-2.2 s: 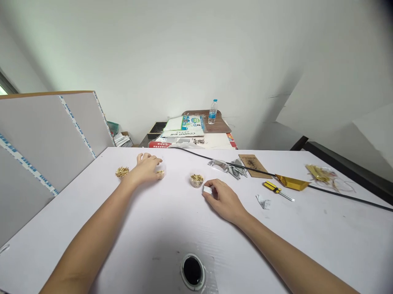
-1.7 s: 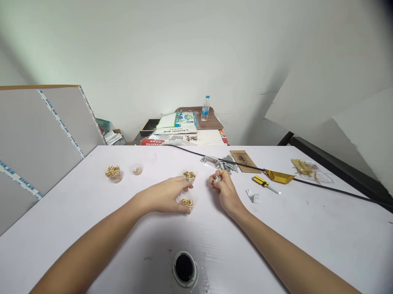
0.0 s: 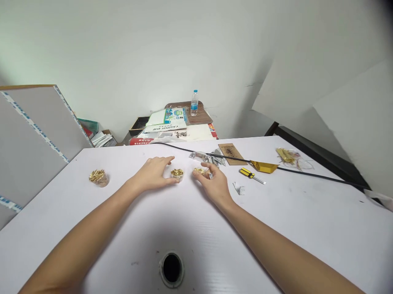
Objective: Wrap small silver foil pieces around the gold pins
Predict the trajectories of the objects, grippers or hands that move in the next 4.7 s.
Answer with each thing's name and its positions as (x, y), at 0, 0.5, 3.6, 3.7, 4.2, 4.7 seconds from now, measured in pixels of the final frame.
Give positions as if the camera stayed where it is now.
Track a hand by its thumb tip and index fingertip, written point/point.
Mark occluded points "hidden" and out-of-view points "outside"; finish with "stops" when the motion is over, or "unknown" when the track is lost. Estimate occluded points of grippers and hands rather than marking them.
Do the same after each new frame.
clear cup half full of gold pins: (188, 184) (193, 177) (189, 180) stops
clear cup with a few gold pins: (149, 174) (163, 176) (158, 181) stops
left hand: (179, 181)/(175, 158) (174, 181)/(173, 160) (157, 174)/(158, 177) (156, 172)/(157, 176) (154, 173)/(154, 177) (155, 171)/(156, 175)

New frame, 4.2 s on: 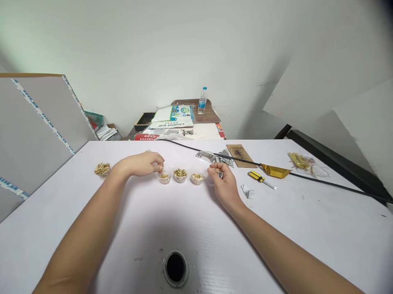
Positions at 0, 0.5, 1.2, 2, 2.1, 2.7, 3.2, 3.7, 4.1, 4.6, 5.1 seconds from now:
small silver-white piece: (220, 174) (220, 173) (222, 173) (190, 197) (191, 196) (190, 196) stops
gold pin: hidden hidden (171, 165) hidden hidden hidden (185, 195) (183, 192) (184, 192) hidden hidden
left hand: (161, 169)/(160, 173) (162, 168)/(162, 171) (167, 166)/(171, 166) (184, 194)/(184, 194) (185, 195)/(184, 195) (188, 203)/(189, 202) (183, 195)/(184, 195) (181, 193)/(183, 190) (181, 194)/(184, 191) (170, 171)/(171, 171) (178, 165)/(178, 167)
right hand: (210, 168)/(211, 168) (210, 167)/(211, 168) (212, 177)/(215, 164) (186, 200)/(189, 192) (185, 199)/(189, 191) (191, 191)/(193, 200) (187, 197)/(183, 192) (189, 196)/(185, 189) (188, 197)/(185, 190) (186, 198)/(183, 194) (186, 198)/(182, 195)

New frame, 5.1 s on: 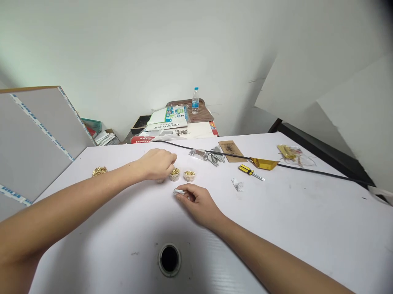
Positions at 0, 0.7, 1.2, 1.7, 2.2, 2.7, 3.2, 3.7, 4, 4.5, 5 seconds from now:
gold pin: hidden hidden (173, 186) (175, 190) (174, 190) (174, 190) (178, 193) (176, 194) (176, 194) (175, 196) (172, 196)
left hand: (169, 165)/(169, 167) (171, 168)/(172, 170) (172, 187)/(172, 190) (174, 189)/(174, 192) (172, 188)/(173, 192) (173, 188)/(174, 192) (175, 195)/(177, 195) (174, 194)/(174, 196) (174, 194)/(173, 197) (175, 197)/(174, 197) (172, 197)/(171, 199)

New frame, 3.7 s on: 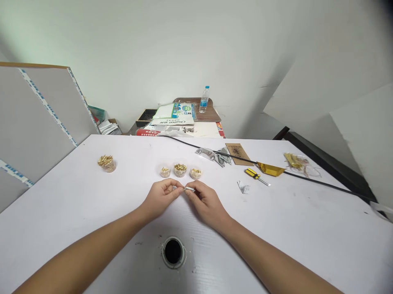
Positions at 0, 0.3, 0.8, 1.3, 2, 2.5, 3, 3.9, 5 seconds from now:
left hand: (184, 188)/(181, 190) (183, 188)/(180, 191) (184, 191)/(181, 192) (180, 191)/(178, 193) (179, 190)/(177, 192) (177, 187)/(176, 187) (179, 186)/(173, 186) (179, 186)/(179, 187) (179, 191)/(177, 193)

